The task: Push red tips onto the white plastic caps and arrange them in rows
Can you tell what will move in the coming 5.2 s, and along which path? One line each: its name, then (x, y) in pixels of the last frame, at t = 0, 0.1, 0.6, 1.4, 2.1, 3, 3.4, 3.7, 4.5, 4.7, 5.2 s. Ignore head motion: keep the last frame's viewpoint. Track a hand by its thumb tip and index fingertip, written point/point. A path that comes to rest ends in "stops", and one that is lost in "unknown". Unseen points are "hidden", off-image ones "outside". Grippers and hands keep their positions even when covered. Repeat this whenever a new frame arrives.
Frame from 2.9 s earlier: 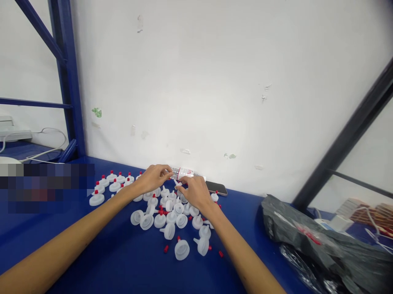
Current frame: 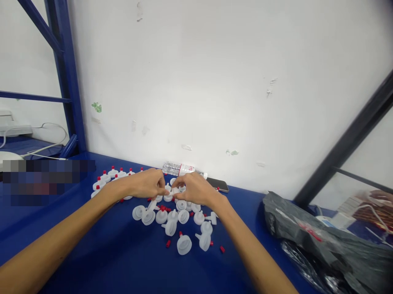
white plastic spout cap: (174, 192) (173, 194) (170, 194) (167, 194) (151, 176) (156, 177) hidden hidden hidden hidden hidden
left hand: (167, 197)/(157, 203) (162, 204)/(157, 204) (162, 201)/(159, 197) (161, 198)/(162, 200) (159, 178)/(153, 175) (165, 169)/(158, 172) (201, 166)/(196, 164) (204, 169)/(199, 166) (203, 177)/(201, 177) (197, 175)/(194, 174) (178, 179)/(176, 176)
right hand: (173, 198)/(170, 192) (174, 200)/(171, 193) (166, 199)/(165, 195) (173, 192)/(172, 195) (178, 183)/(178, 188) (177, 176)/(177, 180) (198, 160)/(191, 164) (202, 166)/(201, 168) (202, 177)/(201, 182) (205, 174)/(203, 179) (207, 172)/(206, 180)

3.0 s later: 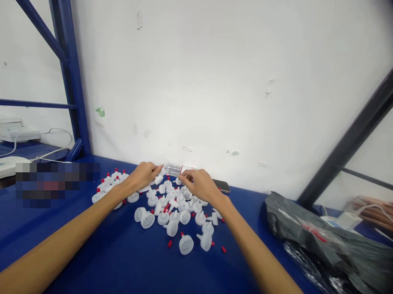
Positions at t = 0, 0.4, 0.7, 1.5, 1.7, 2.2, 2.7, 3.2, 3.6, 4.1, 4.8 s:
bunch of white caps with red tips: (113, 185) (113, 185) (113, 185) (113, 185) (113, 185) (113, 185) (113, 185) (115, 191) (127, 193) (141, 191) (138, 193)
white plastic spout cap: hidden hidden hidden hidden hidden hidden hidden hidden hidden (109, 230) (77, 237)
left hand: (166, 170)/(160, 174) (202, 167)/(197, 165) (205, 170)/(201, 166) (204, 178)/(202, 178) (198, 175)/(196, 175) (180, 180)/(178, 178) (178, 166)/(176, 163) (136, 185)/(135, 179) (142, 175)/(130, 187) (155, 166)/(152, 166) (144, 158)/(146, 158)
right hand: (178, 177)/(178, 181) (199, 161)/(192, 165) (203, 167)/(202, 169) (203, 177)/(202, 182) (206, 175)/(205, 180) (208, 172)/(207, 181) (210, 171)/(209, 180) (209, 173)/(207, 181) (208, 174)/(206, 182) stops

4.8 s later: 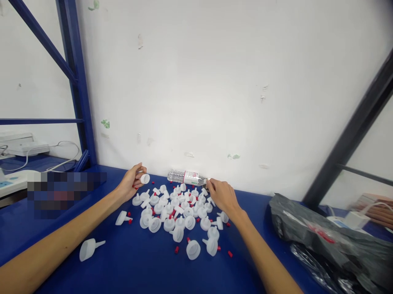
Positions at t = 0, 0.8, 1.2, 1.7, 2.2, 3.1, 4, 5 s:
left hand: (148, 165)/(149, 166) (152, 169)/(153, 171) (149, 180)/(155, 171) (155, 182)/(158, 182) (160, 194)/(160, 195) (161, 179)/(162, 181) (151, 207)/(155, 212) (147, 203)/(144, 205)
right hand: (209, 181)/(208, 189) (209, 183)/(208, 189) (209, 183)/(208, 189) (208, 183)/(208, 190) (208, 183)/(208, 189) (166, 220)/(167, 216) (183, 197)/(179, 200) (196, 185)/(193, 188)

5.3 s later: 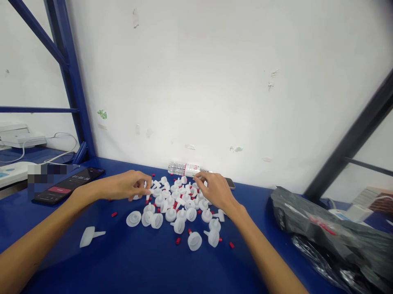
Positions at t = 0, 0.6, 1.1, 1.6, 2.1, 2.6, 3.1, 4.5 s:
white plastic spout cap: (146, 188) (150, 178) (150, 178) (152, 179) (154, 183) (153, 189) hidden hidden
left hand: (153, 192)/(144, 195) (154, 187)/(145, 185) (157, 184)/(157, 178) (159, 187)/(158, 183) (159, 188)/(161, 183) (158, 195)/(161, 192) (154, 170)/(151, 172) unknown
right hand: (196, 178)/(193, 181) (195, 178)/(193, 181) (196, 178)/(194, 182) (198, 184)/(195, 188) (194, 190)/(194, 190) (197, 189)/(193, 187) (218, 172)/(215, 177) (218, 185)/(217, 190)

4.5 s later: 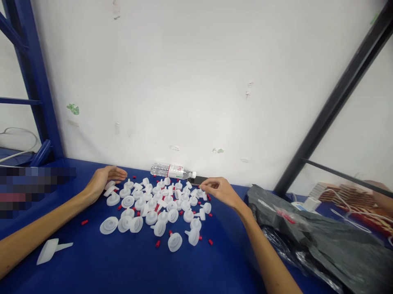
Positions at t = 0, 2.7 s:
right hand: (200, 186)/(199, 190) (215, 174)/(211, 174)

